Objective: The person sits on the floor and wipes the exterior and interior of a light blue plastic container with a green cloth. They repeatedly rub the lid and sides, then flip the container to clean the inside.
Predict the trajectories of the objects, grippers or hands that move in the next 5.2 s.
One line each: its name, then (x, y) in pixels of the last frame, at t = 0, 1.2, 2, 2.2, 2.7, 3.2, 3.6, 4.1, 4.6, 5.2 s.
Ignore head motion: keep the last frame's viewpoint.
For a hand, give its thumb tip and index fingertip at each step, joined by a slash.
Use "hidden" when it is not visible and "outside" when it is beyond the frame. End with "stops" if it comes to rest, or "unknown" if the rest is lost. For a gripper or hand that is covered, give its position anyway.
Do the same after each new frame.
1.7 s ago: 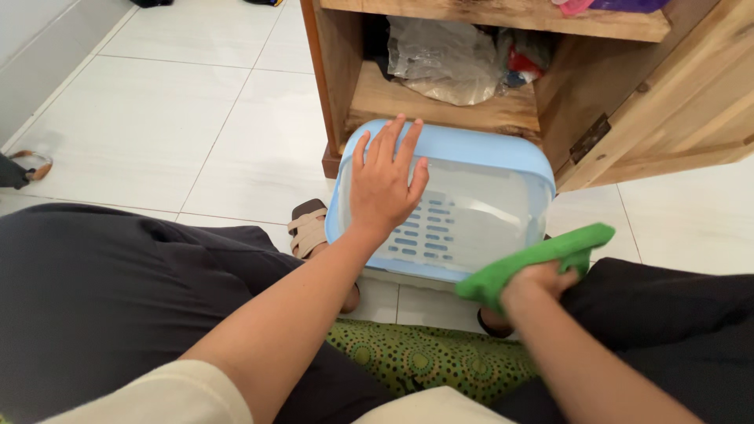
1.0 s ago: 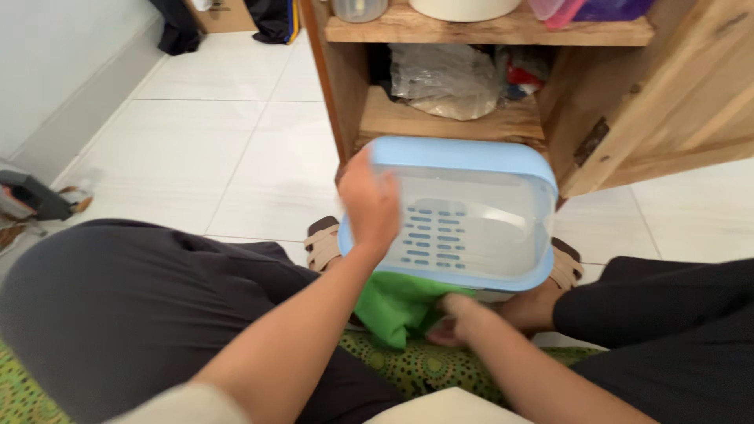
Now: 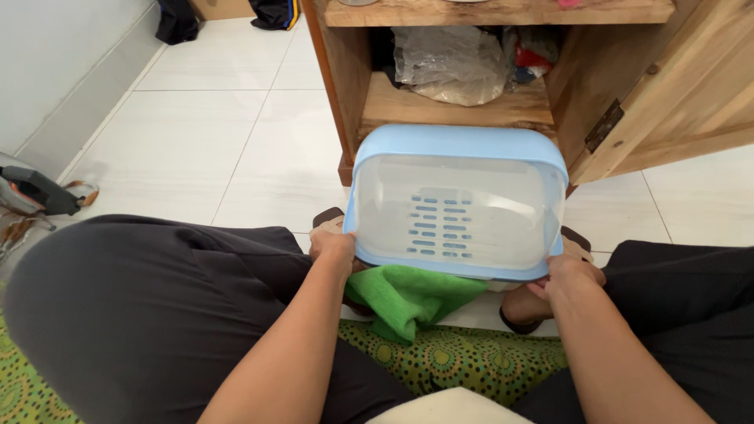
light blue plastic lid with clear panel: (457, 203) (449, 149) (481, 131) (458, 147) (436, 163) (458, 157) (452, 153) (454, 150) (453, 151) (454, 156)
green cloth: (409, 298) (409, 298) (409, 298) (409, 298) (427, 303) (435, 309) (506, 277) (470, 243) (446, 258) (448, 263)
left hand: (353, 235)/(339, 238) (339, 180)/(327, 193) (346, 123)/(349, 94) (335, 123)/(330, 122) (348, 156)/(328, 167) (385, 190)/(375, 202) (386, 200)/(377, 206) (390, 196)/(372, 201) (389, 192)/(371, 203) (388, 196)/(376, 206)
right hand: (551, 256)/(560, 260) (555, 188)/(546, 184) (652, 17)/(609, 50) (625, 49)/(598, 62) (404, 357)/(422, 290) (449, 331)/(454, 323) (558, 207)/(536, 207) (420, 243)/(448, 200) (419, 241)/(421, 234) (411, 247)/(409, 241)

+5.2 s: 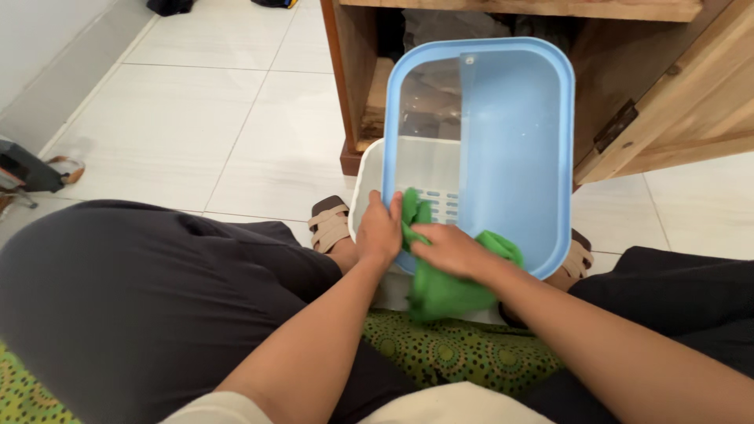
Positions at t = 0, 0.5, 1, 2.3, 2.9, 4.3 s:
green cloth: (456, 265) (473, 261) (542, 195) (475, 209) (471, 212) (483, 213)
right hand: (420, 246)/(417, 239) (418, 289)/(414, 273) (613, 84)/(596, 83) (541, 188)/(542, 183) (535, 244)/(537, 253) (450, 286)/(440, 280)

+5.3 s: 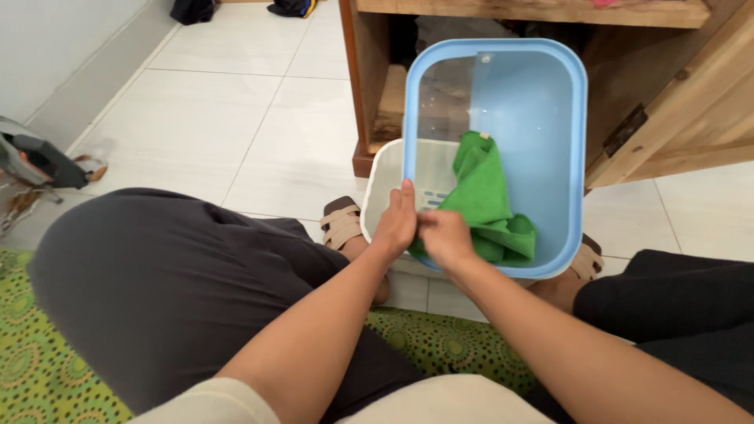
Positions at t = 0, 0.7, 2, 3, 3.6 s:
light blue plastic lid with clear panel: (495, 157) (497, 158) (484, 154) (476, 159) (479, 159)
green cloth: (481, 206) (481, 205) (450, 188) (473, 178) (476, 213)
left hand: (407, 184)/(406, 198) (395, 172)/(401, 185) (399, 200)/(385, 194) stops
right hand: (418, 227)/(412, 219) (414, 222)/(417, 186) (414, 114)/(411, 102) (510, 97)/(508, 58) (537, 195)/(560, 172)

